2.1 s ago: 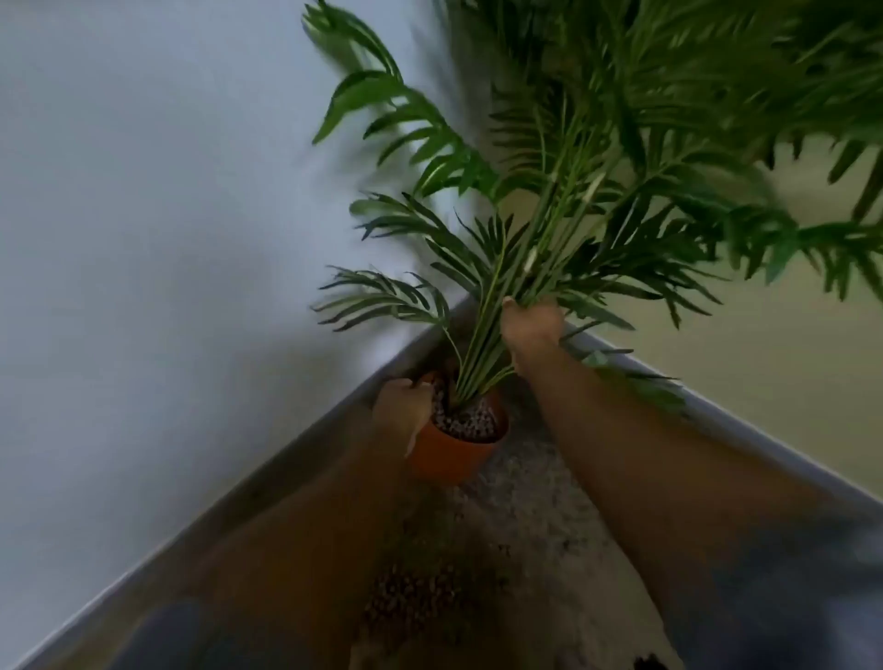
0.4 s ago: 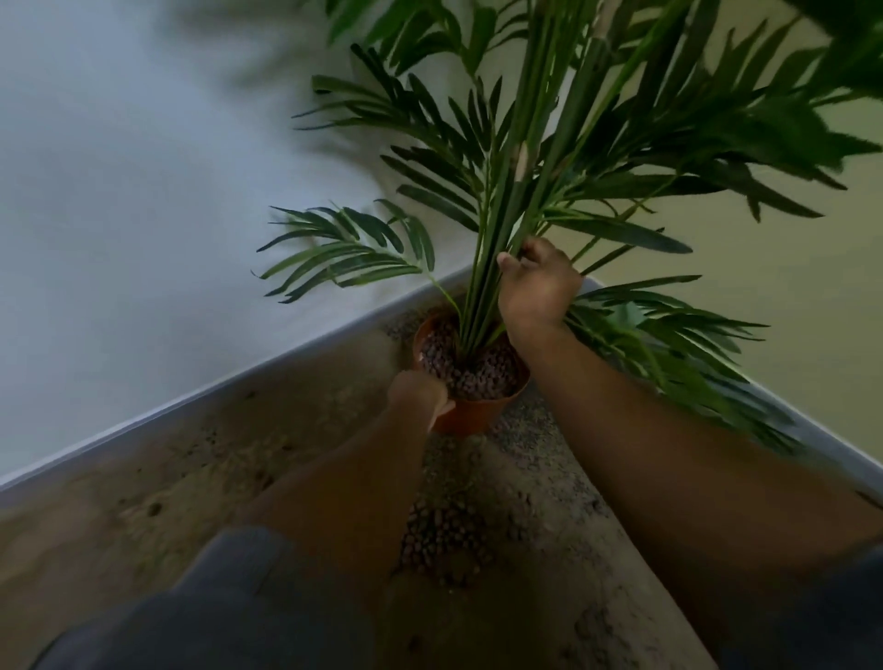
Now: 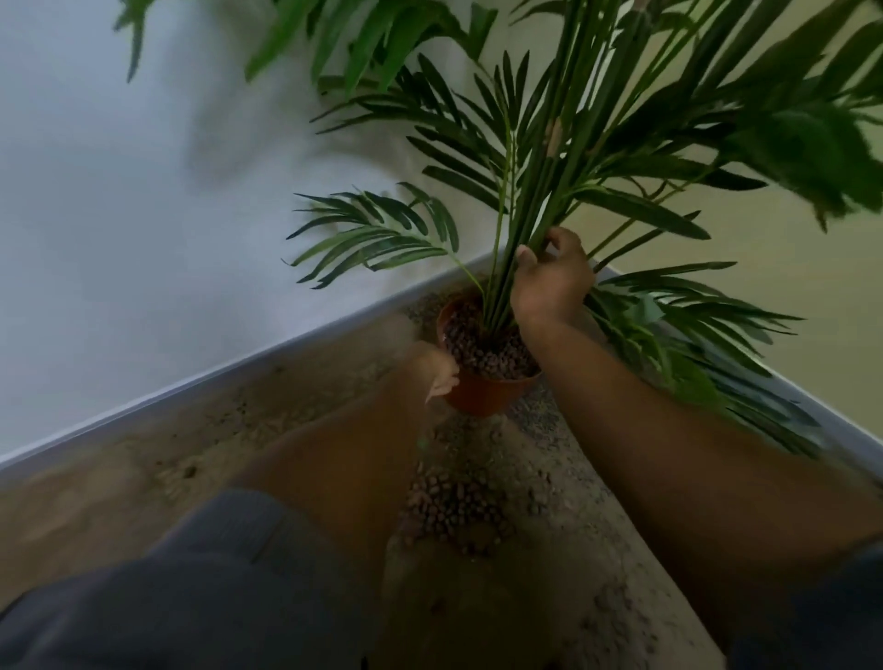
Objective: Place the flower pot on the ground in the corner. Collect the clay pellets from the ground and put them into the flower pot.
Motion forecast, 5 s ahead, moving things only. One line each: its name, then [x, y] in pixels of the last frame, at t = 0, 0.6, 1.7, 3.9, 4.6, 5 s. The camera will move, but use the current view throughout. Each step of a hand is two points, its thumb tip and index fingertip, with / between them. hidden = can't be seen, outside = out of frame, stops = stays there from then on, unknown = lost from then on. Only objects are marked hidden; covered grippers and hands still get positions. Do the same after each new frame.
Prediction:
right hand: [525, 244]/[545, 233] [414, 382]/[425, 378] [306, 453]/[316, 452] unknown

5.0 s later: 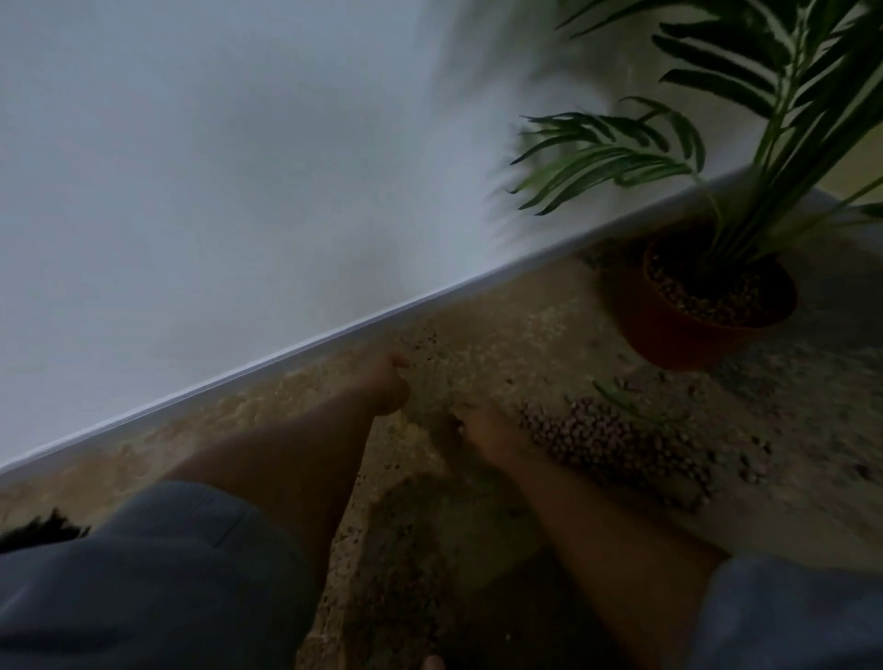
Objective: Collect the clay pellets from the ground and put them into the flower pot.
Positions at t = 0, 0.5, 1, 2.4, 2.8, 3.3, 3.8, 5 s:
handful of clay pellets: hidden hidden [482, 417] [563, 431] [567, 425] [612, 390] [695, 311] hidden
left hand: [403, 390]/[408, 361] [404, 392]/[408, 390] [489, 423]/[488, 418] [521, 461]/[525, 450] [529, 445]/[531, 444] [572, 353]/[596, 358] [666, 277]/[673, 280] [561, 379]/[555, 368]
right hand: [465, 424]/[456, 405] [467, 402]/[466, 388] [493, 426]/[504, 426] [569, 409]/[560, 408] [578, 415]/[552, 402] [640, 388]/[630, 370] [739, 310]/[718, 285] [582, 369]/[590, 338]

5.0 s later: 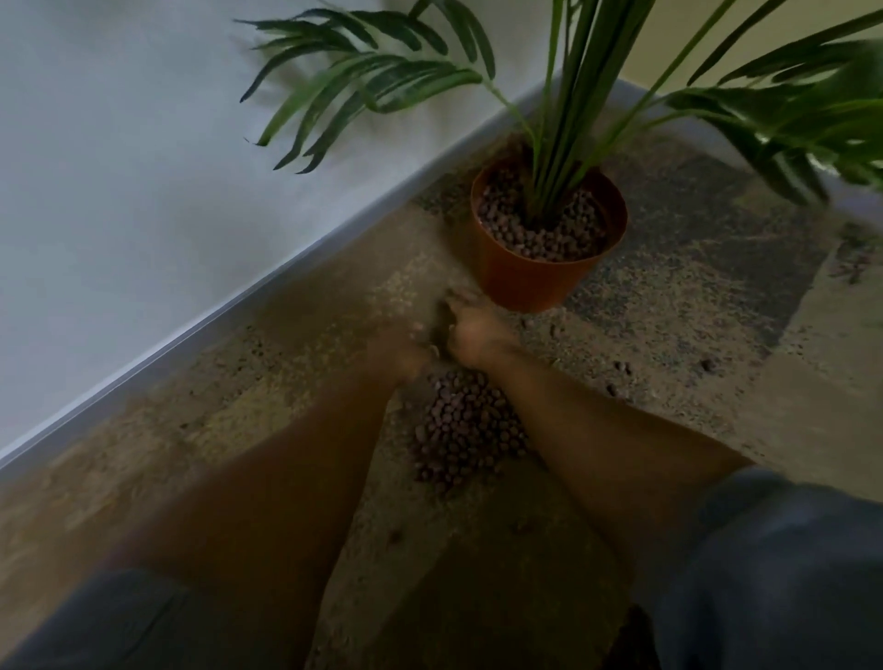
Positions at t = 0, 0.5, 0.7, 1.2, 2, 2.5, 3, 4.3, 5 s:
handful of clay pellets: [462, 401] [462, 401] [462, 401] [449, 405] [447, 387] [471, 337] [532, 221] hidden hidden
left hand: [427, 349]/[419, 335] [429, 360]/[427, 361] [459, 381]/[437, 383] [468, 436]/[449, 396] [425, 364]/[442, 370] [432, 314]/[451, 306] [484, 176]/[528, 184] [410, 481]/[412, 462] [409, 438]/[421, 433]
right hand: [447, 332]/[450, 291] [458, 326]/[464, 320] [467, 345]/[471, 335] [461, 395]/[459, 388] [469, 365]/[462, 367] [507, 326]/[490, 306] [594, 210]/[555, 184] [412, 435]/[426, 411] [421, 409]/[415, 422]

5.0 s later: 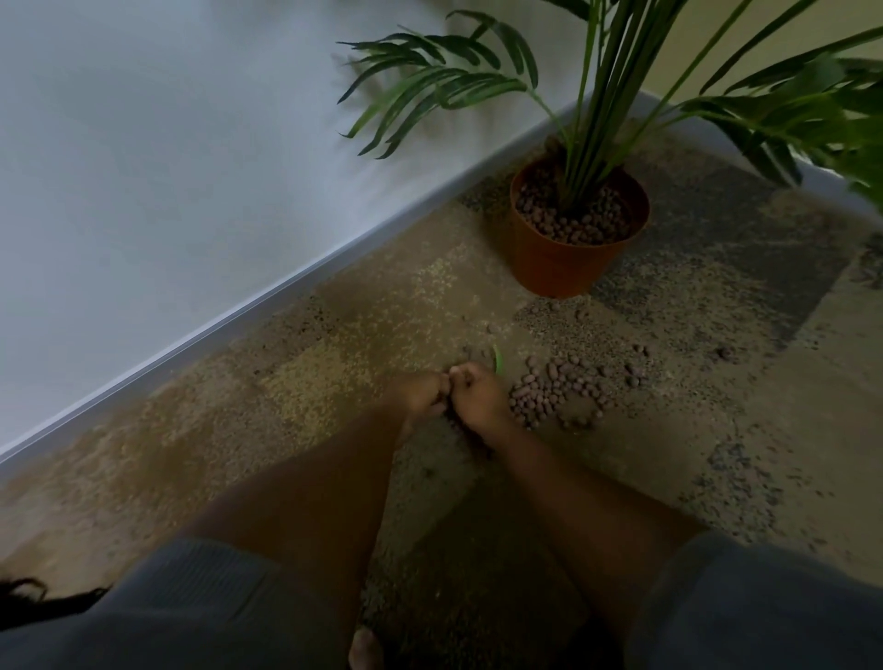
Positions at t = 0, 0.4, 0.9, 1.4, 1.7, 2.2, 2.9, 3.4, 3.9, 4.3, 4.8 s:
handful of clay pellets: [450, 397] [462, 372] [495, 354] [522, 328] [542, 276] [570, 202] hidden hidden hidden hidden hidden
handful of clay pellets: hidden hidden hidden hidden hidden hidden hidden [466, 425] [446, 415] [447, 420] [434, 441]
left hand: [446, 391]/[456, 390] [429, 356]/[449, 348] [473, 335]/[500, 334] [476, 324]/[498, 306] [486, 248]/[511, 226] [539, 166]/[573, 166] [458, 232]/[477, 216] [415, 372]/[409, 377] [424, 430]/[430, 423] [427, 431]/[423, 423] [435, 478]/[422, 425]
right hand: [457, 369]/[450, 381] [482, 346]/[467, 344] [508, 337]/[490, 328] [546, 312]/[524, 292] [573, 269]/[559, 246] [630, 196]/[595, 174] [521, 259]/[509, 250] [446, 404]/[453, 400] [462, 420]/[457, 417] [452, 410]/[461, 395] [433, 427]/[431, 400]

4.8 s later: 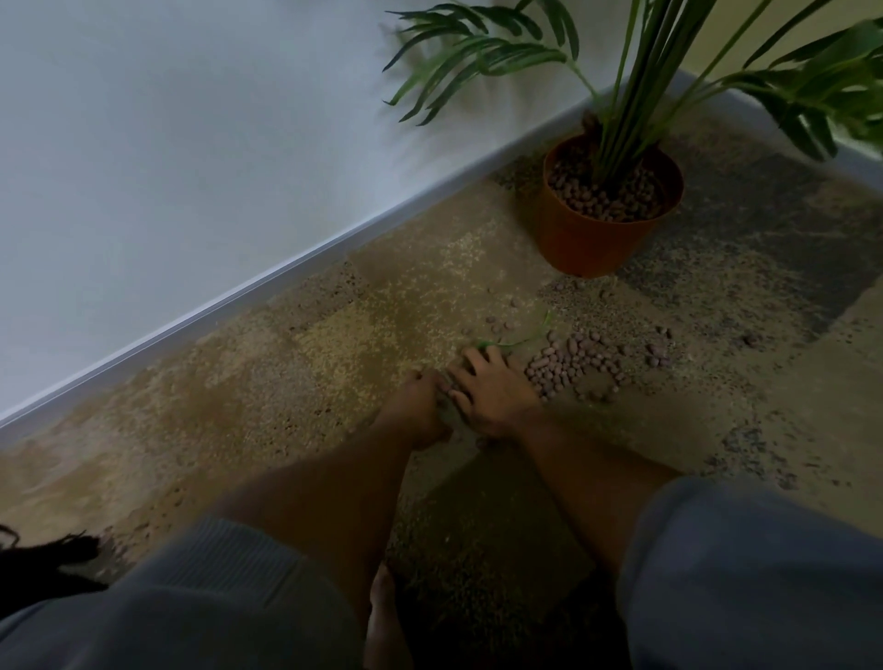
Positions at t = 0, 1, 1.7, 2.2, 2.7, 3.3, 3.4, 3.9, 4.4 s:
handful of clay pellets: [453, 402] [467, 391] [503, 337] [577, 231] [605, 188] hidden hidden hidden hidden
handful of clay pellets: hidden hidden hidden hidden hidden hidden hidden [557, 298] [521, 306]
left hand: [452, 437]/[443, 388] [465, 381]/[459, 383] [462, 318]/[481, 307] [534, 211]/[554, 190] [587, 149]/[599, 166] [506, 261]/[501, 259] [515, 272]/[507, 259] [548, 303]/[531, 295] [502, 315]/[505, 314]
right hand: [453, 389]/[452, 365] [466, 384]/[472, 374] [520, 322]/[508, 313] [615, 225]/[593, 208] [662, 160]/[630, 139] [558, 279]/[551, 283] [567, 290]/[573, 290] [561, 297]/[567, 277] [521, 310]/[520, 304]

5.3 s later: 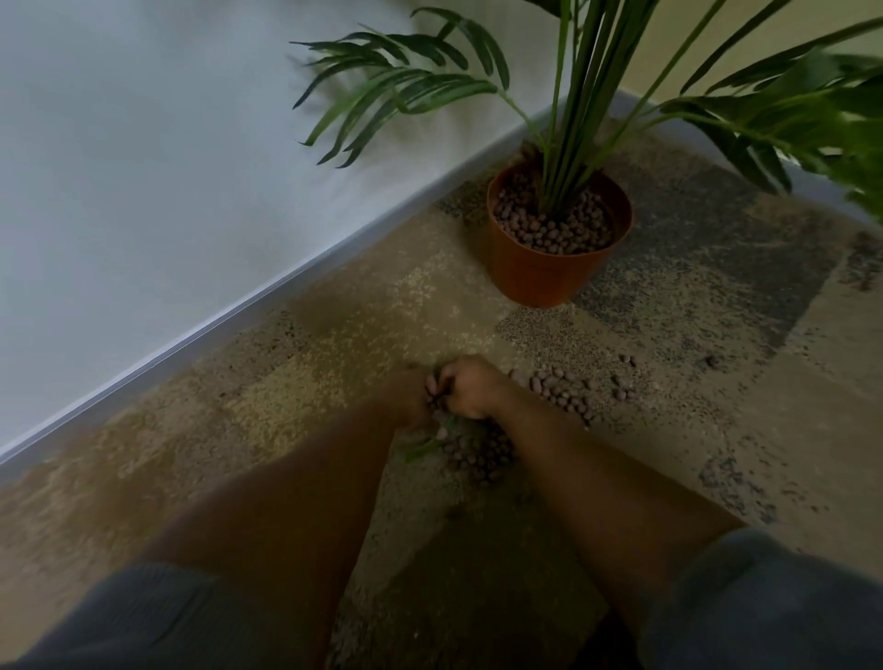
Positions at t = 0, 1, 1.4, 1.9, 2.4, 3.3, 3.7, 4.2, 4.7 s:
loose green leaf: [422, 446] [444, 434] [430, 440] [430, 440] [430, 440] [430, 440] [430, 440] [417, 433] [415, 413]
handful of clay pellets: [437, 394] [454, 369] [500, 309] [548, 222] hidden hidden hidden hidden hidden
left hand: [444, 438]/[431, 395] [420, 346]/[432, 344] [437, 284]/[453, 272] [517, 195]/[542, 186] [494, 188]/[513, 199] [408, 464]/[402, 452] [383, 528]/[381, 461] [391, 502]/[395, 466] [414, 480]/[423, 464]
right hand: [447, 399]/[439, 392] [467, 351]/[454, 345] [520, 296]/[495, 285] [612, 205]/[577, 178] [584, 221]/[567, 209] [437, 455]/[436, 440] [415, 487]/[412, 454] [437, 437]/[446, 394] [452, 459]/[465, 451]

